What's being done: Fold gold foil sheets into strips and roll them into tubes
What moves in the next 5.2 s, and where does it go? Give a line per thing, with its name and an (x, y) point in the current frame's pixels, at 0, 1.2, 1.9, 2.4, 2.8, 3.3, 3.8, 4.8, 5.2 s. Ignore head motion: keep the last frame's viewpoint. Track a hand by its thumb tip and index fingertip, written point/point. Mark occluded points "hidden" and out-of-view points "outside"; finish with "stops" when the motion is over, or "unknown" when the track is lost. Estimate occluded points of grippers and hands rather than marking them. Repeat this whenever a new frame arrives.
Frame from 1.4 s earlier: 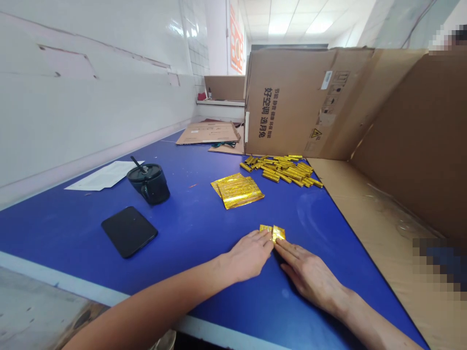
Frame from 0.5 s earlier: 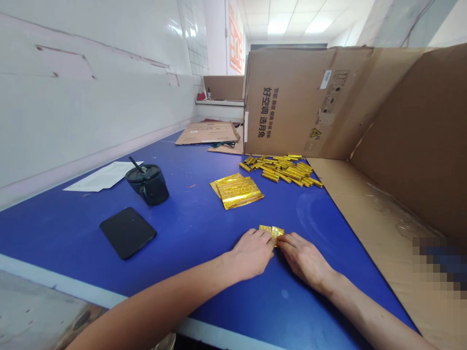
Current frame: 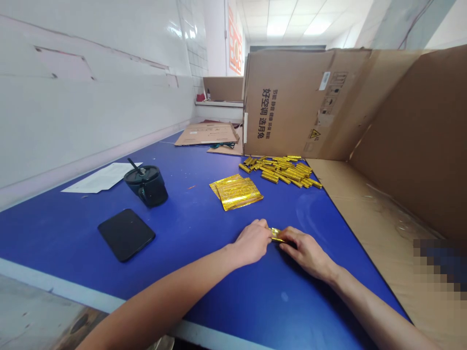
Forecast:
small folded gold foil piece: (274, 234) (274, 235) (278, 231) (275, 245) (278, 249) (278, 249) (281, 236) (281, 225) (278, 228)
left hand: (269, 238)/(270, 243) (269, 231)/(269, 230) (276, 230)/(275, 231) (281, 235)/(279, 242) (279, 241)/(278, 244) (279, 244)/(280, 245) (285, 238)/(282, 238) (275, 219)/(274, 221) (274, 219)/(275, 224)
right hand: (281, 243)/(277, 245) (281, 231)/(278, 235) (286, 227)/(282, 231) (284, 234)/(283, 241) (283, 235)/(280, 239) (283, 235)/(282, 240) (290, 225)/(289, 230) (292, 222)/(287, 226) (284, 229)/(278, 230)

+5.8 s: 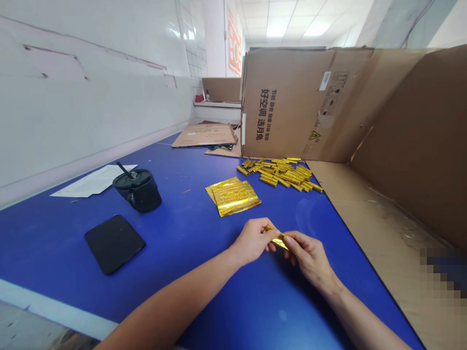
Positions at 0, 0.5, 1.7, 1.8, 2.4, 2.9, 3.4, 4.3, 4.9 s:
small folded gold foil piece: (278, 240) (279, 248) (274, 243) (278, 247) (278, 232) (273, 227) (278, 231) (281, 235) (277, 250)
left hand: (279, 232)/(278, 236) (278, 237)/(279, 242) (277, 231)/(276, 239) (279, 235)/(278, 243) (273, 221)/(270, 232) (264, 228)/(268, 221) (280, 229)/(275, 232) (274, 220)/(271, 233) (277, 231)/(273, 241)
right hand: (284, 237)/(279, 243) (281, 240)/(285, 255) (282, 239)/(282, 250) (281, 240)/(281, 253) (289, 237)/(282, 239) (287, 233)/(285, 227) (286, 231)/(285, 246) (287, 232)/(287, 251) (277, 240)/(282, 259)

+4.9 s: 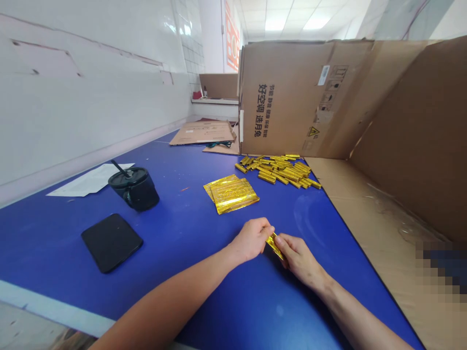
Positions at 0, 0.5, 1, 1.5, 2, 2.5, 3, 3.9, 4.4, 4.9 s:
small folded gold foil piece: (274, 246) (270, 239) (276, 246) (270, 237) (271, 227) (273, 226) (275, 239) (273, 236) (272, 233) (278, 230)
left hand: (275, 228)/(270, 238) (267, 218)/(263, 228) (273, 225)/(268, 235) (265, 216)/(261, 227) (261, 213)/(263, 219) (264, 217)/(266, 222) (275, 232)/(275, 239) (268, 223)/(263, 232) (265, 222)/(263, 230) (269, 227)/(268, 224)
right hand: (275, 236)/(280, 255) (275, 237)/(279, 257) (278, 236)/(282, 254) (276, 236)/(284, 255) (275, 236)/(276, 248) (279, 232)/(279, 244) (275, 239)/(281, 255) (282, 230)/(289, 246) (280, 232)/(290, 246) (289, 223)/(291, 242)

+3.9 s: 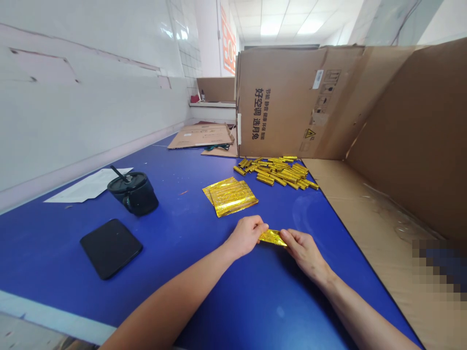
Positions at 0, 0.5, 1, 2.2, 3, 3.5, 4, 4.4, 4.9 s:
left hand: (267, 225)/(262, 234) (264, 224)/(262, 232) (268, 228)/(267, 226) (263, 227)/(259, 220) (259, 245)/(261, 242) (257, 235)/(260, 236) stops
right hand: (281, 231)/(288, 247) (279, 234)/(289, 247) (288, 224)/(290, 243) (278, 243)/(275, 241) (277, 243)/(276, 250) (281, 239)/(277, 242) (280, 241)/(278, 244) (279, 240)/(279, 244) (280, 246)/(277, 249)

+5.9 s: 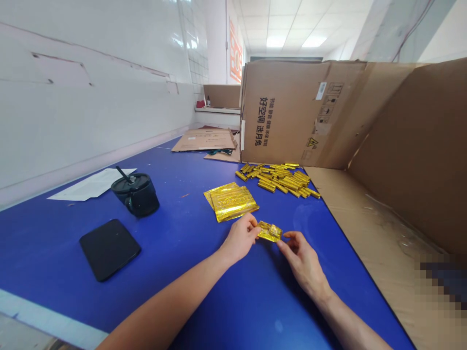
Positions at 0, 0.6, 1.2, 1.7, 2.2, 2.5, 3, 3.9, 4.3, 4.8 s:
small folded gold foil piece: (269, 231) (277, 235) (277, 237) (276, 240) (262, 250) (263, 265) (264, 264) (267, 257) stops
left hand: (259, 229)/(258, 229) (266, 229)/(262, 237) (270, 230)/(266, 235) (268, 229)/(265, 235) (259, 235)/(257, 242) (262, 251)/(268, 251) (273, 254)/(276, 240) (269, 266)/(264, 264) (267, 276)/(263, 270) (263, 272)/(266, 266)
right hand: (280, 241)/(282, 238) (280, 239)/(278, 249) (279, 240)/(277, 253) (273, 245)/(268, 260) (271, 255)/(269, 241) (268, 258)/(268, 256) (275, 255)/(280, 264) (274, 263)/(272, 267) (282, 275)/(276, 280) (276, 265)/(269, 272)

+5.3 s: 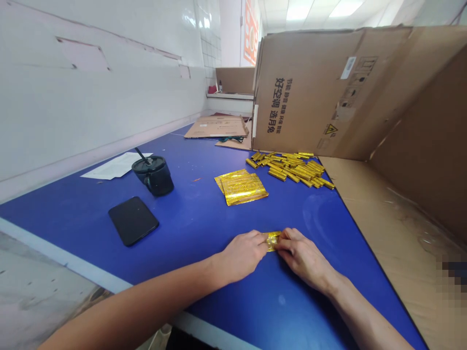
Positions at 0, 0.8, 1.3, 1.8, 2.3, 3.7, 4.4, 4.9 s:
left hand: (265, 252)/(275, 248) (266, 241)/(266, 242) (265, 235)/(266, 241) (260, 238)/(261, 237) (258, 231)/(256, 237) (264, 244)/(267, 247) (278, 286)/(278, 249) (282, 302)/(279, 252)
right hand: (282, 247)/(274, 253) (277, 236)/(275, 243) (282, 236)/(275, 235) (282, 236)/(275, 236) (283, 237)/(277, 239) (287, 235)/(282, 233) (286, 234)/(281, 232) (287, 233)/(286, 236)

